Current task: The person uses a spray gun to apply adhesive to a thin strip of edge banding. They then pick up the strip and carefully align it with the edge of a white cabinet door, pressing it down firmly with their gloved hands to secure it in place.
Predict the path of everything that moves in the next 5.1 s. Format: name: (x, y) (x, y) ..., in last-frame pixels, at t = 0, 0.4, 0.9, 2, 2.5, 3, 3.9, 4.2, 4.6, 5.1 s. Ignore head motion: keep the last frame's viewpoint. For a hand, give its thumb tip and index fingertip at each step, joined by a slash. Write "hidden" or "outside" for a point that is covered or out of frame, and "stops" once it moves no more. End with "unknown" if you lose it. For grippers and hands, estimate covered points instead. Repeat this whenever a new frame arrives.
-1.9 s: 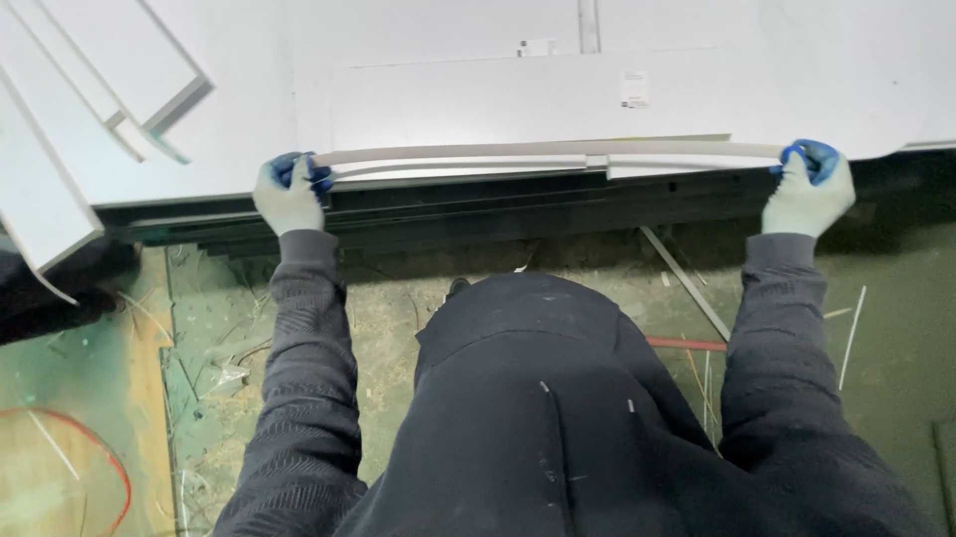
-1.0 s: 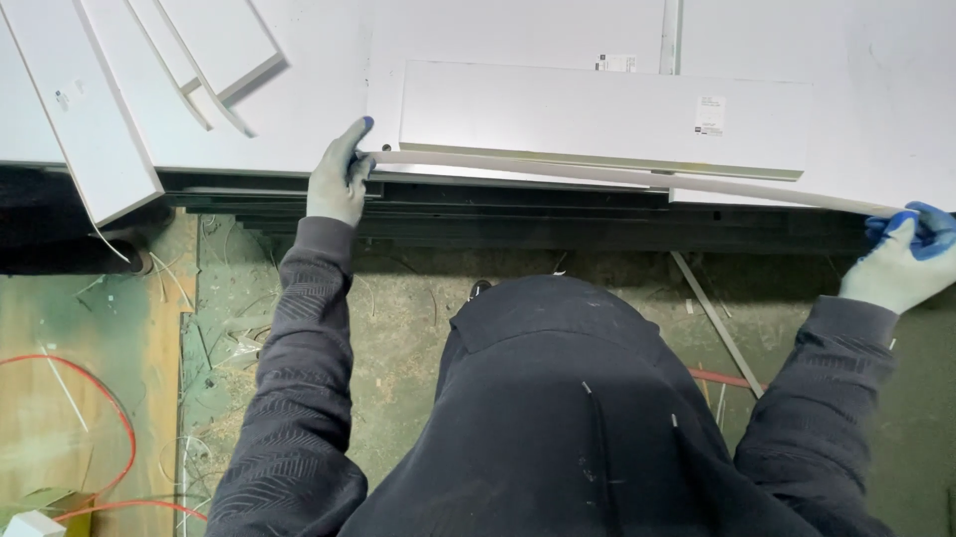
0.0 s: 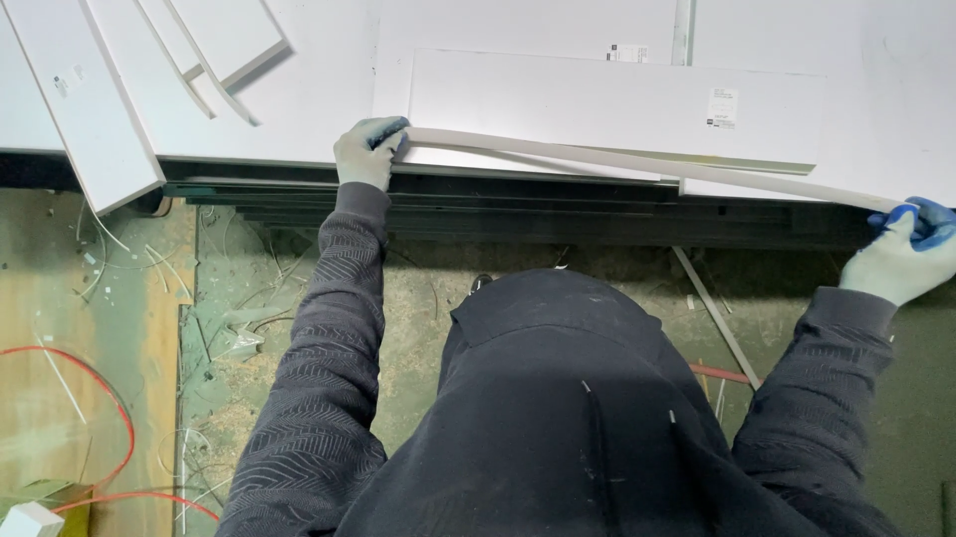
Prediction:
long beige edge banding strip: (657, 166) (656, 165) (657, 168) (653, 170) (650, 165) (636, 164) (644, 163) (643, 161) (639, 164) (634, 163)
right hand: (917, 212)/(914, 205) (910, 210)/(910, 200) (909, 209)/(907, 203) (905, 218)/(906, 211) (898, 213)/(903, 204) (887, 207)/(890, 199) (878, 198)/(883, 189) (879, 197)/(883, 187) (874, 199)/(879, 190) (868, 198)/(873, 188)

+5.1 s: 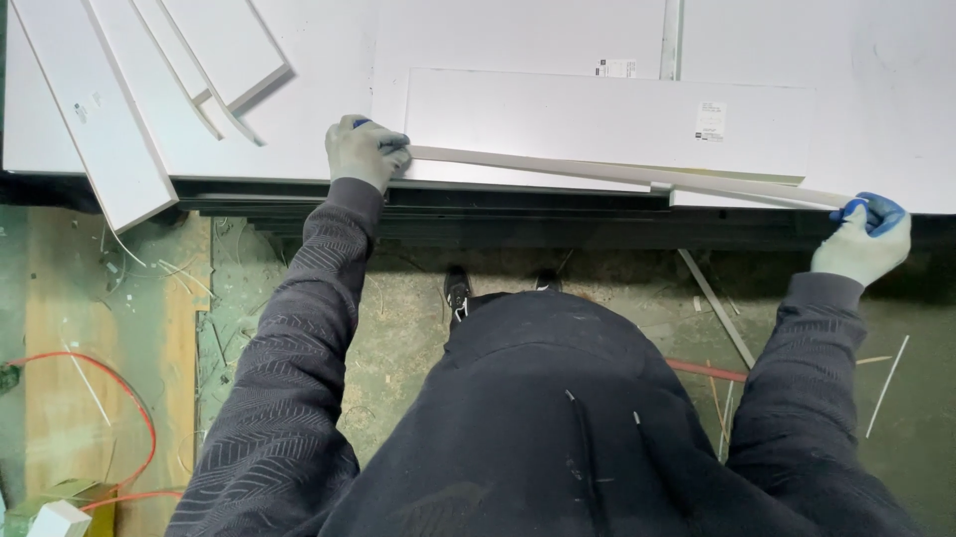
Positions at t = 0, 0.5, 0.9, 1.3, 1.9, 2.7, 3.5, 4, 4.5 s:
left hand: (408, 150)/(407, 145) (404, 141)/(397, 123) (425, 167)/(427, 84) (430, 173)/(481, 95) (434, 175)/(468, 139) (441, 174)/(439, 171) (453, 172)/(455, 163) (461, 172)/(459, 161) (464, 171)/(459, 168)
right hand: (863, 205)/(867, 194) (856, 213)/(861, 204) (857, 217)/(862, 210) (858, 223)/(862, 217) (876, 208)/(879, 196) (874, 201)/(877, 193) (883, 201)/(885, 193) stops

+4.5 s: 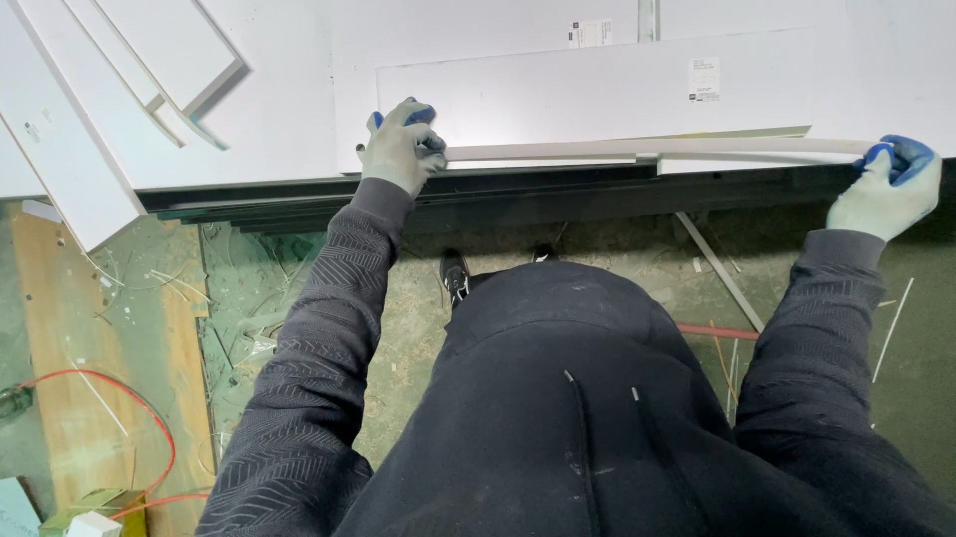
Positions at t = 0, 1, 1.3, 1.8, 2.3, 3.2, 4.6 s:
left hand: (445, 161)/(438, 158) (455, 159)/(456, 145) (454, 159)/(454, 152) (446, 152)/(455, 142) (485, 154)/(480, 146) (484, 156)/(478, 150) (508, 145)/(526, 119)

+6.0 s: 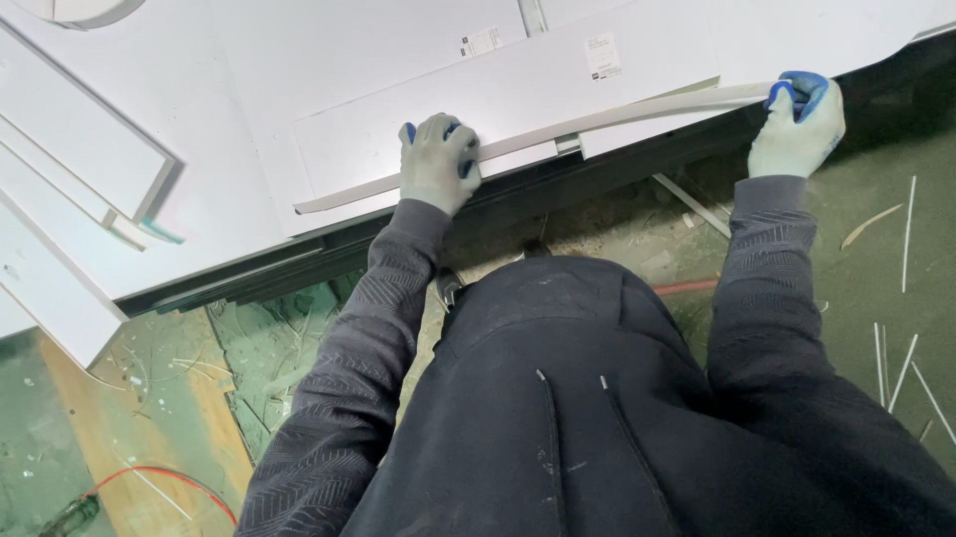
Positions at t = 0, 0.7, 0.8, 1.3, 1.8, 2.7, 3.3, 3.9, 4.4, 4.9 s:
left hand: (468, 162)/(468, 143) (510, 159)/(508, 148) (511, 157)/(507, 154) (508, 152)/(508, 150) (499, 145)/(524, 100) (519, 142)/(540, 104) (551, 133)/(554, 126) (553, 135)/(550, 134) (574, 152)/(553, 129) (560, 137)/(558, 132)

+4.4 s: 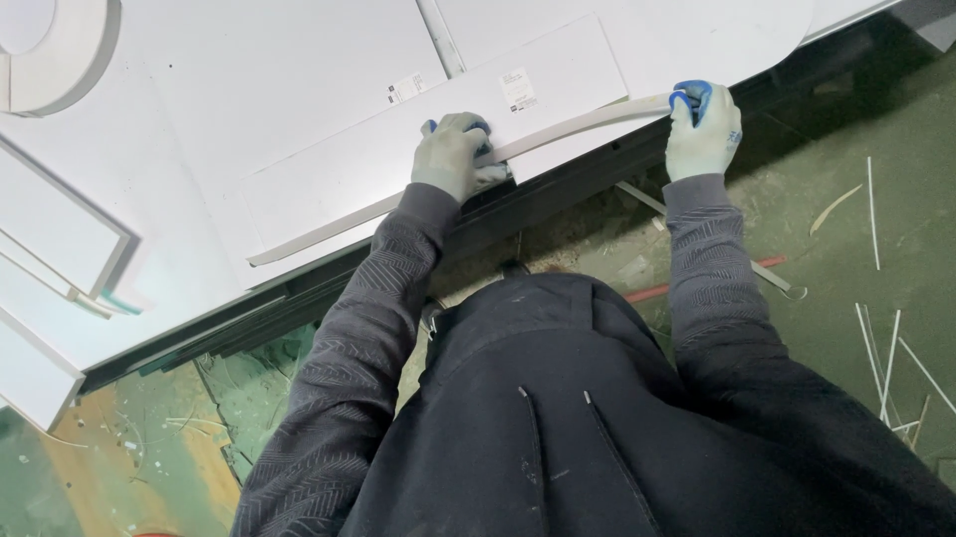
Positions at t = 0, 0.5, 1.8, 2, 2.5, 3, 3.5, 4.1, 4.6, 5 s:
long beige edge banding strip: (469, 164) (468, 164) (464, 172) (460, 168) (458, 171) stops
left hand: (505, 177)/(483, 158) (492, 163)/(489, 159) (513, 149)/(518, 123) (521, 159)/(515, 128) (524, 141)/(531, 115) (528, 139)/(527, 121) (543, 146)/(526, 129) (552, 141)/(527, 125) (557, 140)/(523, 124) (556, 138)/(533, 82)

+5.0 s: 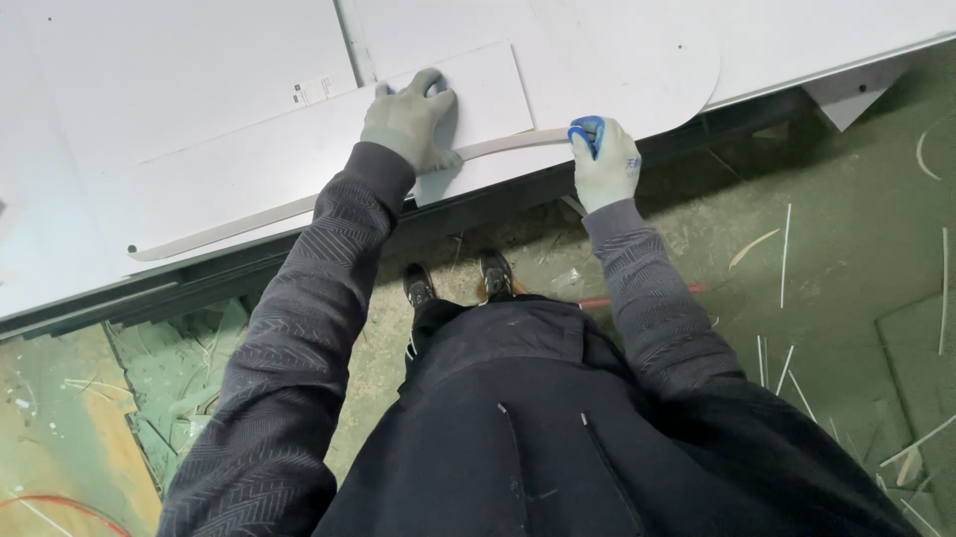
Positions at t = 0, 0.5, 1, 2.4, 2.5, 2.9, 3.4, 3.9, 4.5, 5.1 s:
left hand: (460, 166)/(445, 105) (461, 174)/(482, 97) (466, 171)/(478, 106) (475, 168)/(477, 111) (476, 168)/(476, 111) (477, 171)/(478, 110) (491, 163)/(478, 109) (497, 161)/(477, 108) (504, 160)/(472, 103) (515, 158)/(474, 99)

